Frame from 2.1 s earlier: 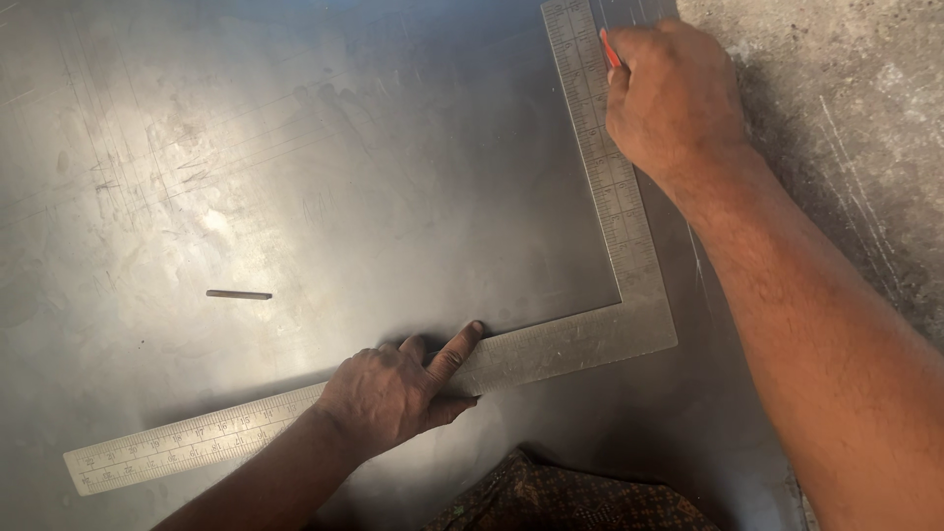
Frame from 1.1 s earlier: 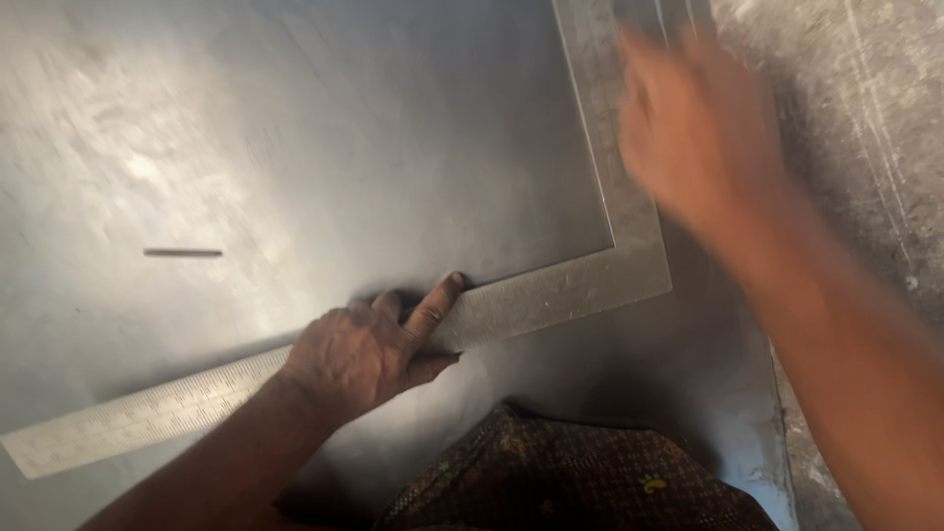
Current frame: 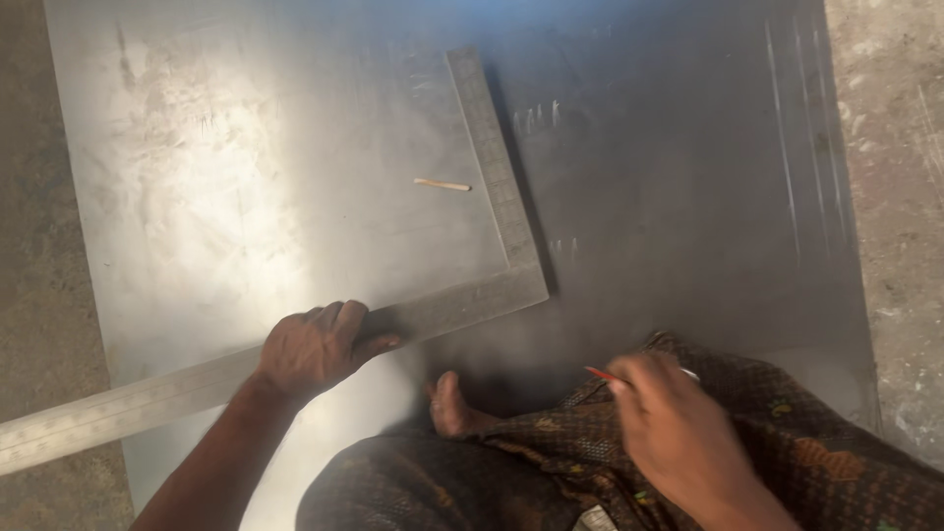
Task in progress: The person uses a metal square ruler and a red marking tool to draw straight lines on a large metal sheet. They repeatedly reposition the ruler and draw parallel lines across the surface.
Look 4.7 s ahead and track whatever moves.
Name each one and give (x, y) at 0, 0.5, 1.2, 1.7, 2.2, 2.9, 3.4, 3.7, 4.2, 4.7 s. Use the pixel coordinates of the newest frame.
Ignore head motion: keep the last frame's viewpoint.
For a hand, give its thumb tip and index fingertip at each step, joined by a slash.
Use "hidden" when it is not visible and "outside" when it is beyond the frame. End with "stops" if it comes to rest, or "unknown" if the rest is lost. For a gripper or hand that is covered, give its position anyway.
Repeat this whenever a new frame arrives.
steel L-shaped square ruler: (465, 302) (470, 285) (476, 281) stops
red marking tool: (608, 378) (536, 328) stops
left hand: (392, 343)/(351, 322) (405, 300)/(374, 291) (404, 282)/(379, 300) stops
right hand: (616, 388)/(620, 376) (544, 332)/(547, 326) (541, 325)/(544, 320) stops

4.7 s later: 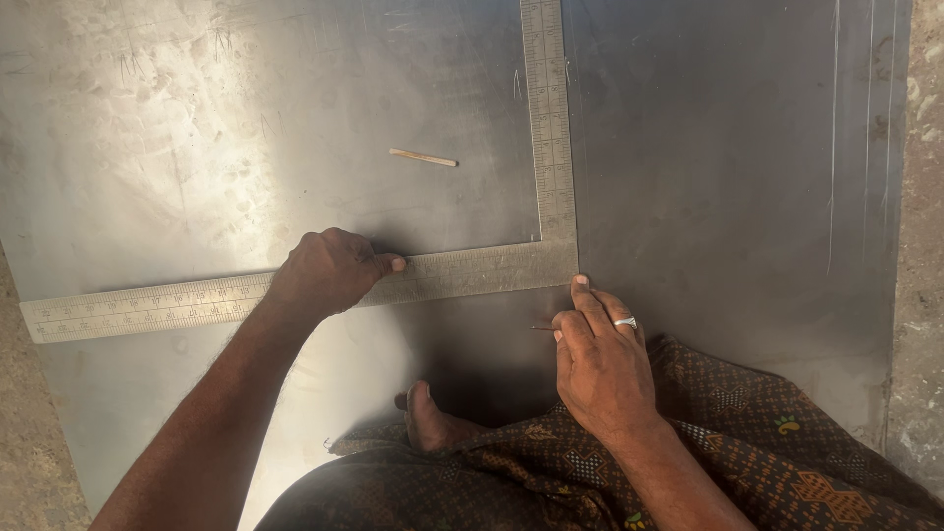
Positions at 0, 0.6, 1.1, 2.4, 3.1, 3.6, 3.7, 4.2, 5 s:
red marking tool: (547, 327) (546, 331) (545, 329) hidden (578, 234) (583, 20) (581, 26) (580, 236) (586, 279)
right hand: (560, 331)/(561, 330) (558, 333)/(562, 332) (556, 333)/(559, 332) (579, 30)/(589, 37) (584, 246)/(591, 231) (599, 31)/(601, 55) (589, 34)/(594, 56) (583, 253)/(580, 224) (592, 40)/(591, 35)

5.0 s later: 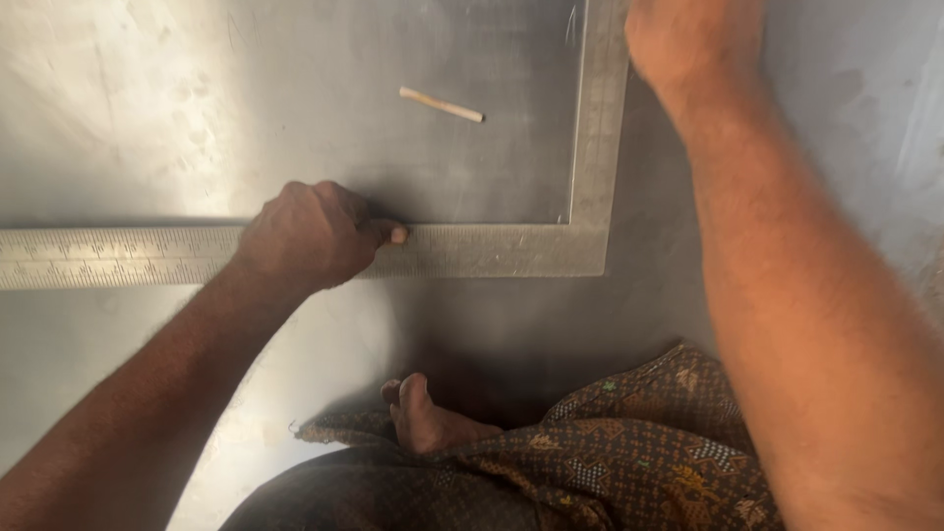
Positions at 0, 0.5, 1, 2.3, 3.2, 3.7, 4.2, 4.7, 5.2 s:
red marking tool: (618, 265) (618, 295) (586, 317) (578, 314) stops
left hand: (405, 235)/(359, 242) (408, 234)/(352, 250) (394, 242)/(344, 261) stops
right hand: outside (612, 298)/(613, 259) (593, 327)/(594, 319) (582, 324)/(584, 318) stops

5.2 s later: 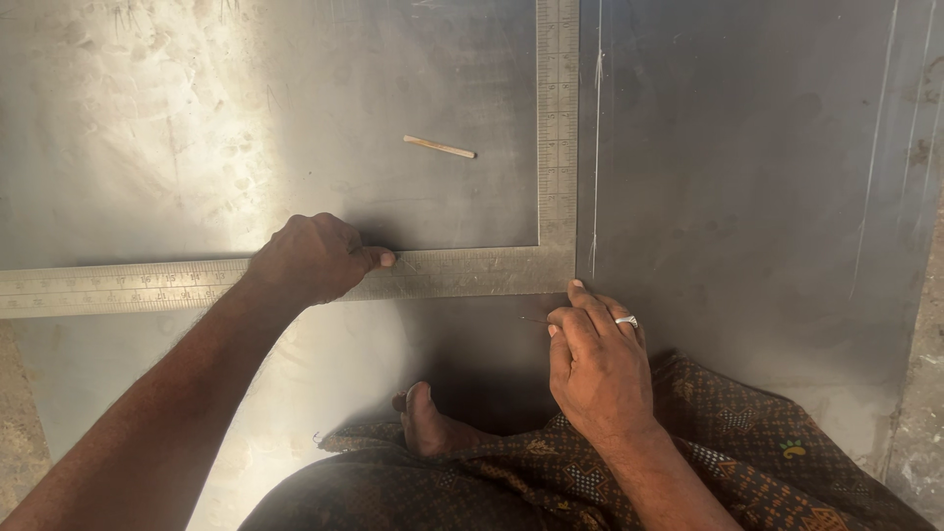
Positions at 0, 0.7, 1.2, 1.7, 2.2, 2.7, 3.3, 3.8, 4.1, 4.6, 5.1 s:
red marking tool: (550, 320) (609, 50) (588, 28) (585, 141) (606, 92) (585, 214) (564, 340) (557, 337) stops
right hand: (554, 328)/(557, 323) (612, 74)/(620, 53) (595, 34)/(598, 43) (583, 166)/(584, 152) (606, 117)/(607, 90) (595, 75)/(608, 74) (570, 344)/(571, 334) (560, 348)/(562, 337) stops

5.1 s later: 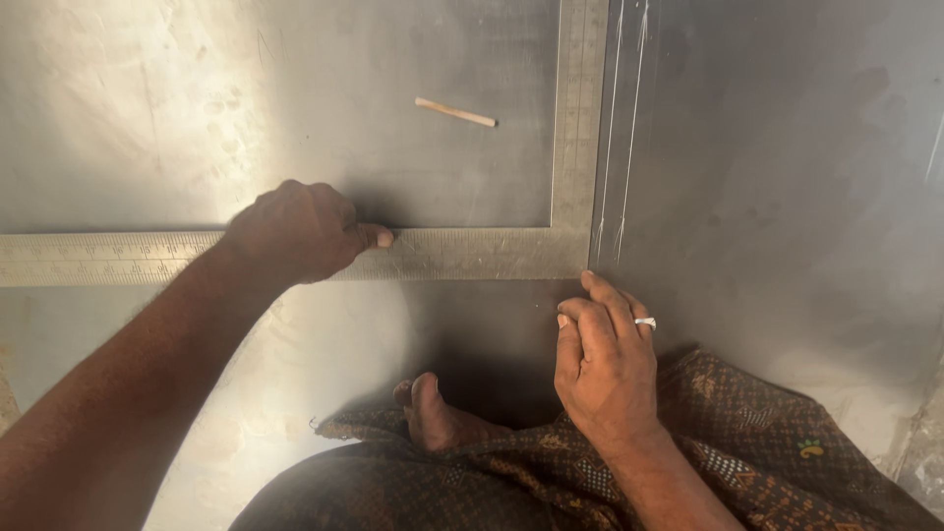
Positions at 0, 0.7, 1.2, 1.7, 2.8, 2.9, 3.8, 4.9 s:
red marking tool: (561, 311) (559, 307) (559, 309) (558, 308) outside outside (592, 297) (597, 300)
right hand: (563, 320)/(565, 310) (564, 318)/(565, 309) (563, 319)/(564, 311) (562, 321)/(562, 312) outside outside (595, 320)/(597, 283) (604, 331)/(605, 300)

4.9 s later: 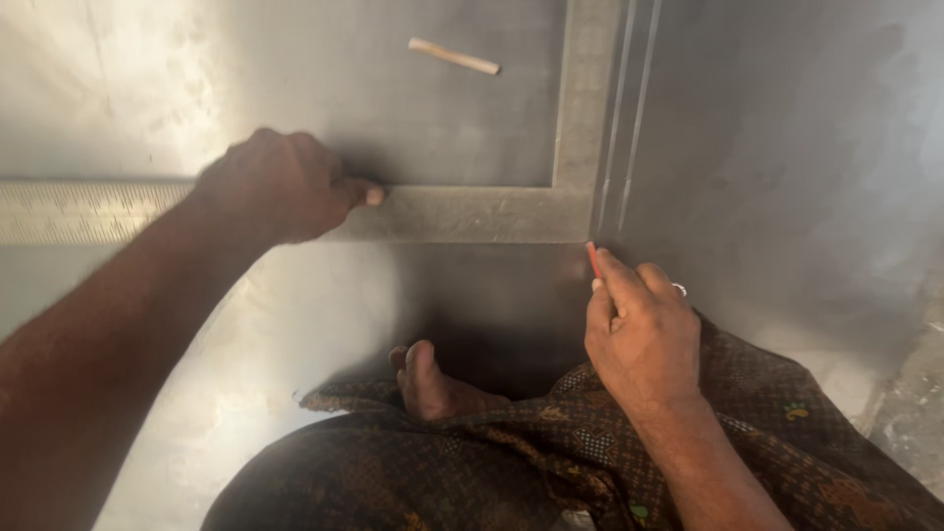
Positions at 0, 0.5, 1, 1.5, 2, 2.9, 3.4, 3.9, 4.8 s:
red marking tool: (594, 261) (564, 290) (557, 294) (558, 289) stops
left hand: (384, 193)/(325, 207) (363, 197)/(303, 216) (362, 197)/(303, 215) (366, 198)/(303, 219) (365, 198)/(301, 212) (366, 207)/(301, 229) (365, 205)/(302, 221) stops
right hand: (601, 292)/(603, 261) (567, 295)/(568, 287) (558, 302)/(560, 296) (561, 295)/(562, 292) (559, 294)/(561, 289) (557, 293)/(558, 287) (557, 296)/(559, 290) (557, 296)/(559, 293) (563, 289)/(564, 286)

